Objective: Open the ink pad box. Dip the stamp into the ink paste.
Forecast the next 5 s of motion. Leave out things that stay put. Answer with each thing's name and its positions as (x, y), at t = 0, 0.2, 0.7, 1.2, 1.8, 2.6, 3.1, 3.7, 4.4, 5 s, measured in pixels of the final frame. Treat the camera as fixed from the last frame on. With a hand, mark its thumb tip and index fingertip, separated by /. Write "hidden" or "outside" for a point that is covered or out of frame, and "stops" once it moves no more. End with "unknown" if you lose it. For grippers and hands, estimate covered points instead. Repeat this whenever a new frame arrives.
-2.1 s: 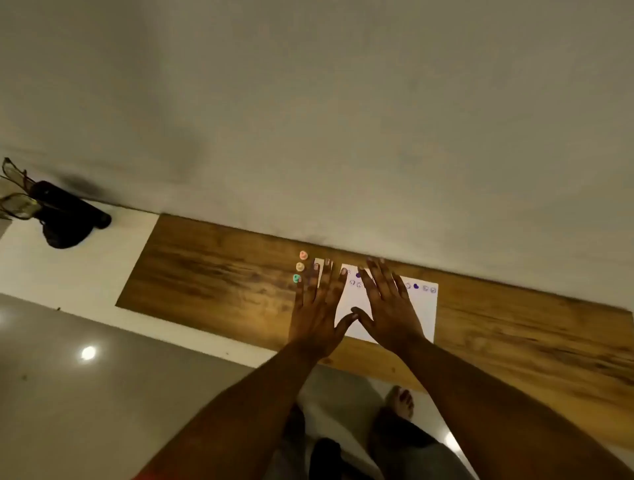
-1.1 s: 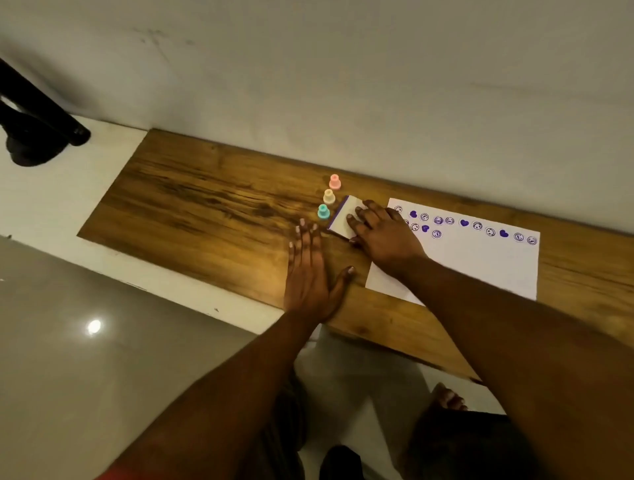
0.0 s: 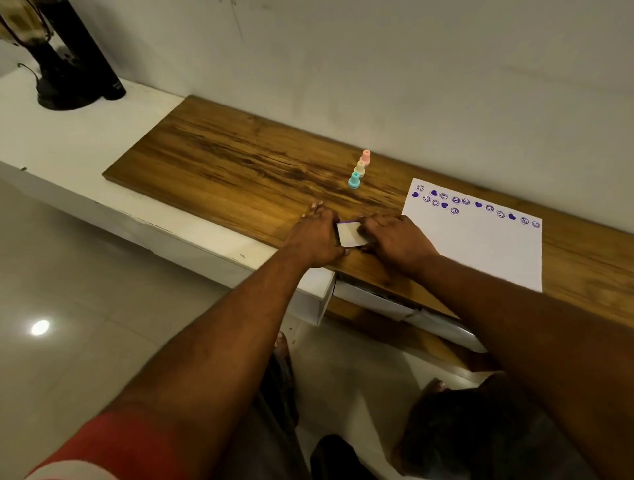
purple ink pad box with white lid: (352, 235) (352, 235) (354, 227) (348, 223) (346, 220) (347, 208) stops
teal stamp: (354, 180) (354, 180) (354, 180) (354, 180) (354, 180) (350, 179) (312, 202) (315, 211) (316, 214) (320, 216)
left hand: (349, 251)/(336, 219) (348, 252)/(335, 220) (348, 251)/(333, 208) (346, 250)/(328, 204) (345, 251)/(326, 205) (336, 231)/(313, 205) (315, 223)/(301, 196) (307, 228)/(296, 197) (311, 229)/(300, 204) (317, 228)/(304, 203)
right hand: (363, 244)/(360, 228) (364, 245)/(358, 226) (364, 205)/(361, 213) (358, 205)/(354, 194) (360, 216)/(356, 203) (350, 176)/(353, 169) (309, 200)/(315, 197) (309, 207)/(318, 210) (312, 210)/(317, 209) (319, 212)/(321, 210)

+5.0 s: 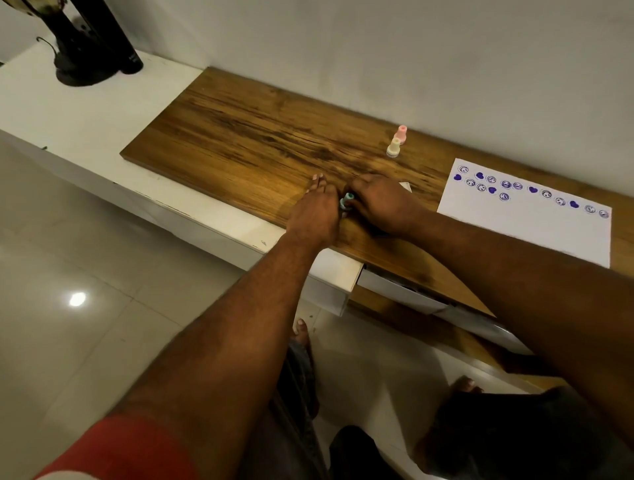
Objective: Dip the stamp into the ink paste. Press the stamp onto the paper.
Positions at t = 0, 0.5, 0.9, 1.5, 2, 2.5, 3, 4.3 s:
purple ink pad box with white lid: (406, 188) (406, 188) (397, 211) (390, 207) (396, 212) stops
teal stamp: (348, 201) (403, 207) (403, 216) (400, 213) (480, 184) (534, 189) (530, 181) (602, 167)
left hand: (345, 214)/(330, 186) (386, 217)/(370, 180) (394, 232)/(385, 198) (394, 233)/(384, 197) (437, 226)/(421, 178) (515, 232)/(504, 194) (505, 237)/(495, 202) (505, 236)/(494, 202)
right hand: (348, 196)/(350, 194) (404, 209)/(406, 199) (402, 216)/(404, 206) (401, 211)/(403, 206) (475, 188)/(478, 184) (531, 189)/(534, 187) (527, 182)/(530, 180) (600, 166)/(590, 170)

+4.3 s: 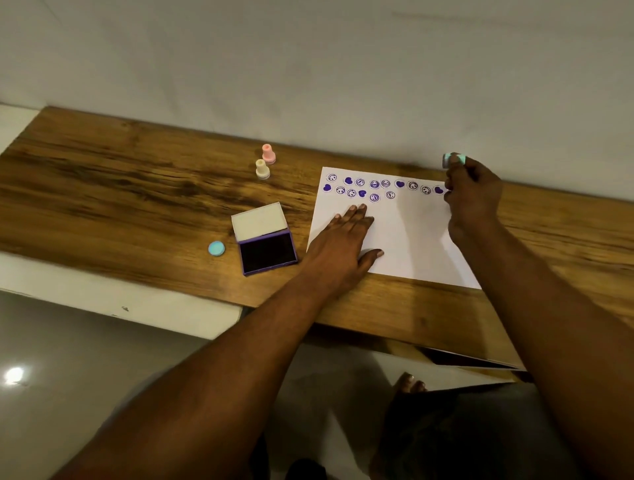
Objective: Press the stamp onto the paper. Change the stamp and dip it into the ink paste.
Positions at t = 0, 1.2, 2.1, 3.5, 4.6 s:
teal stamp: (454, 159) (228, 213) (206, 245) (187, 237) (187, 237)
cream stamp: (262, 169) (262, 169) (262, 169) (214, 216) (225, 229)
left hand: (380, 246)/(368, 210) (229, 261)/(207, 227) (213, 256)/(204, 233) (194, 245)/(168, 213) (220, 244)/(211, 231)
right hand: (450, 159)/(447, 162) (228, 214)/(232, 204) (203, 243)/(209, 235) (199, 217)/(200, 210) (207, 232)/(229, 235)

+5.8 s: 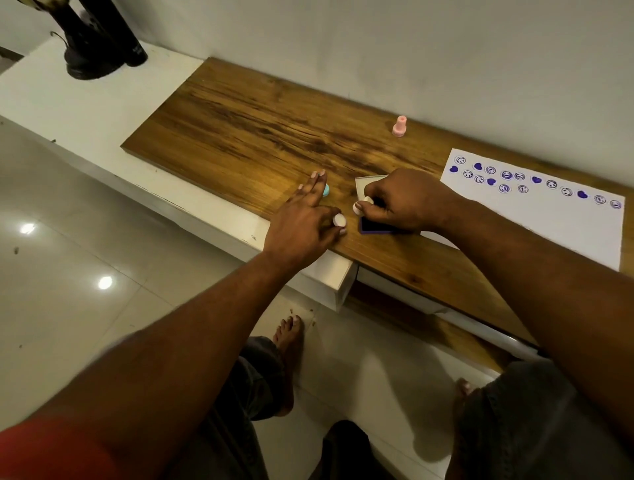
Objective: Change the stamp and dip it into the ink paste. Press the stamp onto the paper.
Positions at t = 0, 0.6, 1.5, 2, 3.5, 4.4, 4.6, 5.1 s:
purple ink pad box with white lid: (374, 220) (374, 220) (381, 203) (399, 204) (391, 197) stops
cream stamp: (363, 204) (393, 187) (395, 205) (419, 182) (604, 146) (597, 164) outside (571, 129)
left hand: (343, 226)/(336, 212) (371, 223)/(358, 185) (386, 231)/(376, 193) (407, 231)/(390, 174) (536, 233)/(510, 189) (534, 233)/(510, 189) (533, 232)/(510, 189) (512, 205)/(493, 161)
right hand: (357, 204)/(375, 210) (384, 184)/(404, 187) (388, 211)/(407, 208) (409, 178)/(430, 196) (591, 135)/(609, 167) (610, 154)/(585, 186) outside/(624, 174) (585, 124)/(549, 148)

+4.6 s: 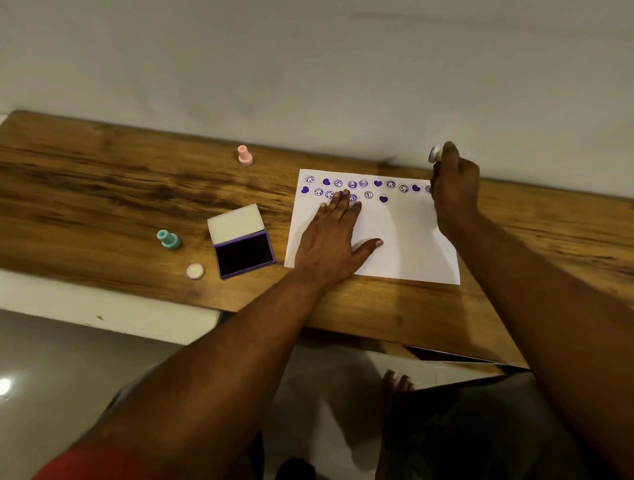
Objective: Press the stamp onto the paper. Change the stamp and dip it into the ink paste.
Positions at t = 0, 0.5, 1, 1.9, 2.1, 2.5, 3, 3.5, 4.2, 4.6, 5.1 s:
cream stamp: (436, 153) (369, 140) (201, 223) (190, 265) (187, 264) (189, 263) (173, 257) stops
pink stamp: (245, 154) (245, 154) (245, 154) (245, 154) (245, 154) (245, 154) (245, 155) (192, 206) (232, 245) (241, 242) (244, 240)
left hand: (378, 235)/(353, 197) (344, 219)/(322, 179) (177, 266)/(163, 279) (189, 275)/(181, 264) (188, 276)/(182, 264) (189, 272)/(182, 260) (178, 263)/(164, 249) (173, 261)/(152, 244) (220, 268)/(214, 248) (228, 261)/(220, 253) (218, 274)/(207, 261)
right hand: (450, 142)/(429, 168) (379, 134)/(363, 158) (198, 232)/(199, 216) (180, 272)/(179, 256) (178, 269)/(180, 256) (178, 275)/(180, 258) (239, 175)/(244, 145) (176, 213)/(185, 200) (209, 263)/(214, 253) (220, 247)/(250, 251) (226, 243)/(249, 245)

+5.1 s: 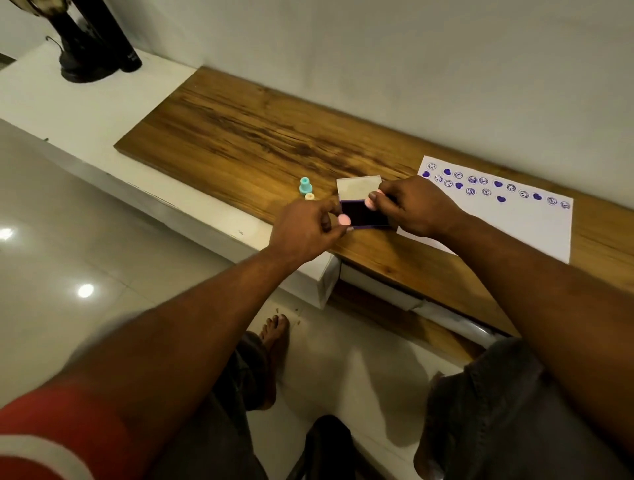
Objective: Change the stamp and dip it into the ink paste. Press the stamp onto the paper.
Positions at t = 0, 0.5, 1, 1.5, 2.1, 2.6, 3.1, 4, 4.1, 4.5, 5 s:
pink stamp: (371, 201) (379, 203) (381, 193) (371, 184) (369, 204) (436, 152) (542, 195) (527, 194) (528, 194) (574, 145) (525, 192)
round pink stamp cap: (344, 220) (328, 222) hidden hidden hidden hidden (329, 222) stops
left hand: (349, 221)/(338, 209) (336, 223)/(322, 205) (368, 224)/(356, 177) (363, 223)/(348, 195) (363, 224)/(350, 195) (386, 215)/(366, 178) (505, 225)/(483, 193) stops
right hand: (369, 195)/(379, 204) (374, 197)/(384, 203) (376, 189)/(384, 191) (364, 181)/(381, 192) (364, 209)/(378, 203) (432, 144)/(436, 172) (542, 191)/(535, 212) (529, 187)/(535, 213) (525, 186)/(537, 212) (567, 134)/(570, 164) (517, 192)/(529, 201)

